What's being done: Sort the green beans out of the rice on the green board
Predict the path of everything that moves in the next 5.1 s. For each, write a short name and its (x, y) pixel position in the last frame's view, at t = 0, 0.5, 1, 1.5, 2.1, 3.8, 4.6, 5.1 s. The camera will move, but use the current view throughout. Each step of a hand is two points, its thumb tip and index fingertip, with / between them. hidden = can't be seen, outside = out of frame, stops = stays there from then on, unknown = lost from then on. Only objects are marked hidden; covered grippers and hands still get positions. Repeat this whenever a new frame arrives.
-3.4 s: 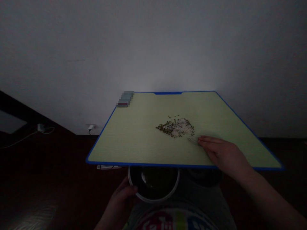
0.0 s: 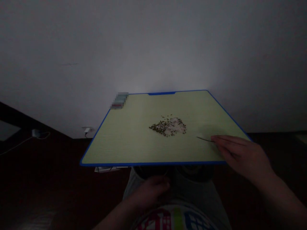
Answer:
clear plastic protractor: (205, 139) (200, 142) (189, 142) (189, 138) (185, 139) (198, 131) (191, 133) (188, 129)
metal bowl of rice: (195, 172) (197, 173) (202, 174) (194, 177) (185, 178) hidden (188, 180) (189, 180)
right hand: (218, 146)/(210, 142) (214, 147)/(204, 142) (198, 148)/(189, 144) (199, 144)/(189, 140) (194, 147)/(185, 141) (205, 134)/(196, 132) (199, 137)/(191, 136) (193, 131)/(184, 130)

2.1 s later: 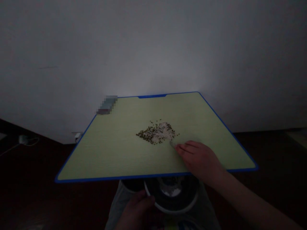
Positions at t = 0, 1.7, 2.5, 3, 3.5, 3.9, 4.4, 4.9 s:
clear plastic protractor: (174, 146) (188, 137) (180, 139) (177, 135) (174, 140) (183, 142) (173, 142) (174, 140)
right hand: (184, 154)/(175, 149) (194, 140)/(186, 137) (188, 144)/(180, 143) (182, 138)/(173, 136) (180, 141)/(172, 140) (189, 142)/(181, 141) (180, 142)/(173, 140) (180, 141)/(174, 139)

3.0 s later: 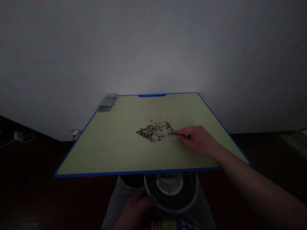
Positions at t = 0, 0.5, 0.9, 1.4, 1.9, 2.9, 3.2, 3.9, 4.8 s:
clear plastic protractor: (176, 134) (173, 138) (181, 140) (171, 140) (173, 138) (168, 136) (164, 135) (161, 135) (159, 136)
right hand: (180, 136)/(172, 134) (178, 139)/(170, 138) (186, 141)/(179, 139) (178, 140)/(171, 138) (178, 139)/(172, 137) (173, 138)/(166, 136) (168, 136)/(162, 134) (167, 137)/(160, 135) (163, 138)/(156, 135)

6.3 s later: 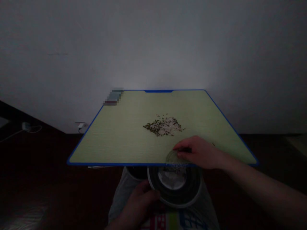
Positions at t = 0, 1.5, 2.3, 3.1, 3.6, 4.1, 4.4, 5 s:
clear plastic protractor: (176, 158) (175, 158) (175, 158) (172, 162) (194, 157) (195, 155) (187, 148) (125, 119)
metal bowl of rice: (175, 183) (173, 183) (175, 184) (174, 184) (192, 181) (194, 176) (192, 179) (181, 182)
left hand: (161, 193)/(163, 183) (161, 193)/(163, 182) (162, 194)/(164, 183) (161, 194)/(164, 182) (178, 185)/(182, 173) (183, 172)/(185, 169) (180, 183)/(182, 170) (171, 192)/(176, 176)
right hand: (179, 154)/(172, 151) (177, 154)/(172, 154) (179, 156)/(174, 153) (175, 160)/(170, 160) (195, 156)/(192, 153) (198, 155)/(194, 151) (190, 150)/(188, 145) (129, 120)/(124, 117)

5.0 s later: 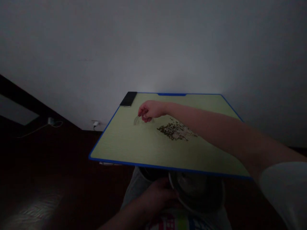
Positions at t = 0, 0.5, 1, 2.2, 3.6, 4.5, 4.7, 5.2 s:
clear plastic protractor: (140, 121) (144, 131) (146, 137) (147, 141) (154, 146) (150, 145) (149, 146) (155, 148)
metal bowl of rice: (196, 190) (196, 191) (198, 192) (198, 192) (202, 195) (203, 196) stops
left hand: (185, 198)/(189, 182) (183, 197)/(188, 182) (185, 197)/(189, 182) (185, 199)/(189, 183) (187, 202)/(191, 186) (188, 203)/(193, 187) stops
right hand: (144, 122)/(139, 118) (146, 128)/(140, 128) (149, 133)/(143, 134) (151, 136)/(145, 138) (157, 141)/(152, 143) (152, 140)/(147, 142) (153, 141)/(147, 142) (158, 142)/(152, 144)

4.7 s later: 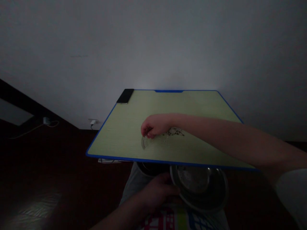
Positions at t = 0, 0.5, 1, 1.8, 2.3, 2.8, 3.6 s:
clear plastic protractor: (146, 142) (152, 144) (160, 147) (189, 132) (177, 132) (185, 156) (185, 157)
left hand: (184, 194)/(188, 179) (185, 194)/(189, 180) (185, 195)/(190, 180) (185, 194)/(188, 182) (180, 193)/(183, 181) (178, 192)/(181, 180) (178, 189)/(181, 177)
right hand: (150, 137)/(144, 138) (156, 138)/(150, 140) (163, 141)/(157, 144) (197, 134)/(191, 134) (184, 134)/(176, 133) (191, 151)/(182, 151) (190, 153)/(182, 154)

